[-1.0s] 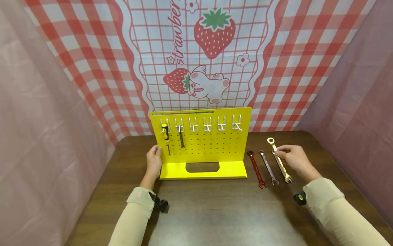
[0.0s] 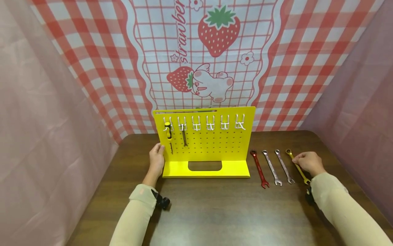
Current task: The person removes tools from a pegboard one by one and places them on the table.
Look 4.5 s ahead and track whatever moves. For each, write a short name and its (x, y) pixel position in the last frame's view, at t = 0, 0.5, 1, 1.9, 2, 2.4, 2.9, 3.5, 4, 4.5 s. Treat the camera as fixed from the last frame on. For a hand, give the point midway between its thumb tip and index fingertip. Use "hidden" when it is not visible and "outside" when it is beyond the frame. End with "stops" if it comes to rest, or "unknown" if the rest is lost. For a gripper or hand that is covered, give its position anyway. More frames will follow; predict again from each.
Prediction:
small silver wrench: (184, 135) (184, 135) (184, 135) (184, 135) (184, 135) (184, 135) (180, 139) (182, 140) (183, 146) (185, 149)
right hand: (296, 161) (297, 162) (292, 152) (209, 144) (205, 142) (195, 136) (182, 139) (184, 138) (185, 141) (187, 144)

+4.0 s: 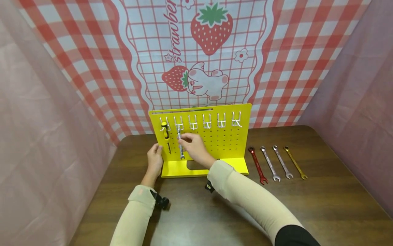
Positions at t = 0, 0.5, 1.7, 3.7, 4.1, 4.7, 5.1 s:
small silver wrench: (181, 145) (182, 149) (244, 154) (306, 164) stops
right hand: (182, 140) (183, 143) (245, 148) (308, 160) (305, 154) (247, 143) (213, 147)

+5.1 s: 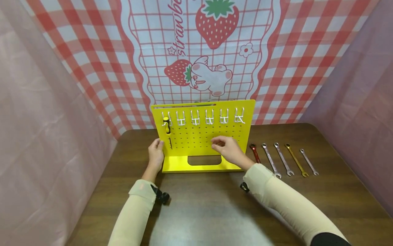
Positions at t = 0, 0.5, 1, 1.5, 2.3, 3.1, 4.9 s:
yellow and black screwdriver: (168, 131) (168, 131) (167, 132) (166, 132) (164, 139) (205, 158) (320, 155)
right hand: (215, 143) (184, 137) (172, 136) (170, 135) (166, 141) (208, 162) (322, 156)

